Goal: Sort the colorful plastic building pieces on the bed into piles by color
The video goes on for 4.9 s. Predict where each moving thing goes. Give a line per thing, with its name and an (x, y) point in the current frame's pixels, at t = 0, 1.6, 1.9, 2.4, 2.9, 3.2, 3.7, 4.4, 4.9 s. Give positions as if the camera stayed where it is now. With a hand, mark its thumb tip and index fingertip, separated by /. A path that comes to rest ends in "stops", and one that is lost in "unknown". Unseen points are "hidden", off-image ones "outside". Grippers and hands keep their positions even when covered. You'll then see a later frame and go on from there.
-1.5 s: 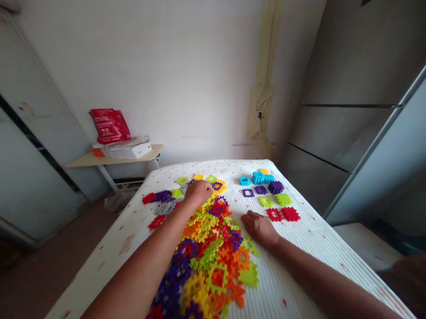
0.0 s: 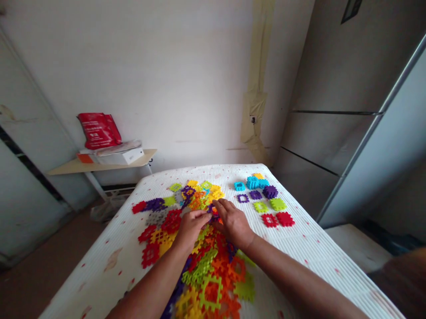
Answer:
purple square frame piece: (214, 211) (242, 198) (242, 198) (242, 198) (242, 198) hidden hidden hidden hidden
purple square frame piece: hidden hidden hidden (208, 217) (218, 235) (239, 204) (241, 197) stops
right hand: (215, 220)/(211, 203) (241, 223)/(241, 226) (243, 227)/(243, 232) (241, 226)/(240, 228) (220, 255)/(210, 232) (241, 216)/(233, 201) (247, 203)/(240, 193) (245, 200)/(239, 195) (240, 207)/(236, 207)

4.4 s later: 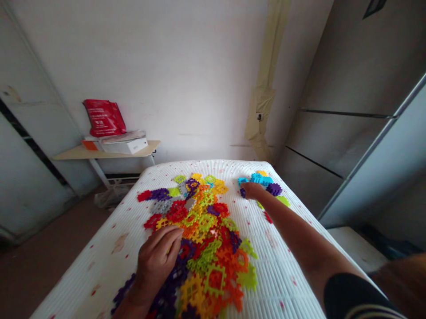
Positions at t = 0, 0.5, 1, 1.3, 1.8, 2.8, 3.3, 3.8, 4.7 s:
purple window grid piece: (213, 210) (213, 210) (215, 211) (210, 207) (214, 217) (257, 191) stops
purple round-hole piece: (186, 250) (186, 250) (186, 250) (186, 250) (186, 250) (186, 250) (186, 250) (185, 251) (190, 233)
left hand: (179, 236)/(185, 233) (191, 226)/(195, 223) (213, 209)/(212, 208) (203, 207)/(206, 198) (209, 217)/(203, 206) (168, 227)/(166, 222) (171, 231)/(173, 225) (176, 253)/(175, 255) (184, 232)/(181, 223)
right hand: (248, 196)/(243, 190) (244, 202)/(240, 201) (240, 222)/(242, 227) (240, 223)/(242, 227) (215, 228)/(212, 207) (260, 194)/(256, 188) (258, 196)/(251, 188) (248, 233)/(247, 240) (248, 228)/(244, 232)

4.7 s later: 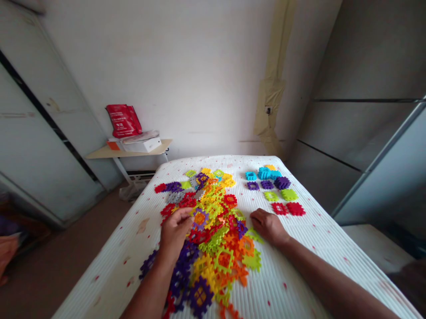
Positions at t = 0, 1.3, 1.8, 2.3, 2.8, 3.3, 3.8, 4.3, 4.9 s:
purple round-hole piece: (200, 218) (251, 183) stops
purple window grid piece: (170, 187) (170, 187) (170, 187) (170, 187) (169, 188) (178, 187) (190, 197) (210, 206) (263, 178)
left hand: (194, 217)/(192, 210) (200, 217)/(196, 211) (200, 218)/(197, 212) (163, 193)/(167, 190) (172, 189)/(170, 186) (178, 182)/(178, 183) (190, 199)/(189, 197) (205, 207)/(205, 205) (182, 212)/(183, 211)
right hand: (254, 218)/(251, 221) (256, 188)/(252, 179) (254, 189)/(250, 182) (245, 205)/(242, 205) (243, 212)/(243, 217) (244, 212)/(244, 216) (244, 204)/(240, 203) (207, 218)/(210, 199) (266, 183)/(262, 174)

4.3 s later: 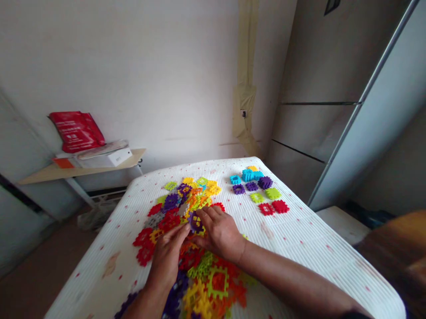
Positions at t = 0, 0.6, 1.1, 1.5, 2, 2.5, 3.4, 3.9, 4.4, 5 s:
purple window grid piece: (196, 222) (248, 181) (249, 184) (251, 186) (251, 186) (252, 186) (252, 186) (252, 186) (252, 186) hidden
purple window grid piece: (171, 201) (171, 201) (171, 201) (171, 201) (171, 201) (173, 198) (170, 199) (192, 237) (202, 230) (249, 184)
left hand: (190, 226)/(191, 222) (164, 238)/(164, 235) (149, 240)/(148, 238) (150, 240)/(149, 238) (161, 217)/(165, 214) (176, 203)/(170, 203) (165, 203)/(168, 204) (184, 244)/(184, 239) (190, 245)/(188, 238) (179, 245)/(179, 241)
right hand: (195, 238)/(196, 214) (251, 185)/(246, 177) (255, 189)/(250, 183) (256, 192)/(250, 186) (246, 193)/(242, 191) (241, 217)/(242, 222) (241, 215)/(241, 220) (193, 255)/(187, 226) (206, 237)/(197, 216) (254, 189)/(249, 182)

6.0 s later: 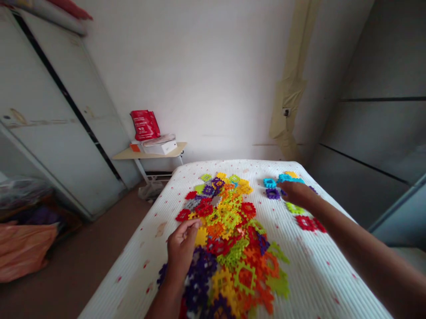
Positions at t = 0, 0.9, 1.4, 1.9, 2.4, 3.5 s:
heap of mixed colorful pieces: (226, 236) (222, 245) (224, 232) (220, 232) (219, 231) (229, 222)
left hand: (197, 223)/(197, 221) outside/(191, 269) (205, 282)/(201, 248) (195, 275)/(195, 248) outside/(211, 275) (196, 232)/(193, 226)
right hand: (285, 198)/(277, 191) outside/(256, 280) (247, 305)/(232, 270) (234, 238)/(230, 220) (260, 263)/(253, 233) (258, 249)/(255, 226)

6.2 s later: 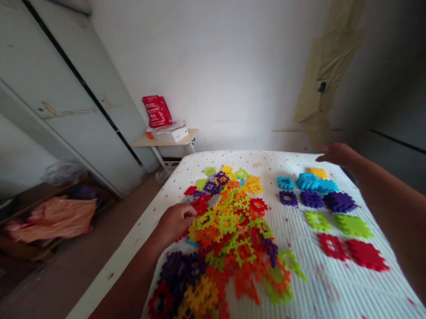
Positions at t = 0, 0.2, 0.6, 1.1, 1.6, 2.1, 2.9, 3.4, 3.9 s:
yellow toothed piece: hidden hidden (195, 231) (194, 237) (195, 239) (194, 237) (192, 228) (192, 225) (203, 234)
light blue frame piece: (191, 241) (191, 241) hidden hidden hidden hidden (199, 240) (207, 217) (199, 222)
left hand: (192, 217)/(195, 218) (190, 232)/(184, 234) (195, 236)/(193, 230) (194, 244)/(193, 237) (188, 240)/(192, 239) (194, 244)/(193, 236) (196, 230)/(194, 228) (196, 226)/(197, 222) (198, 235)/(198, 237)

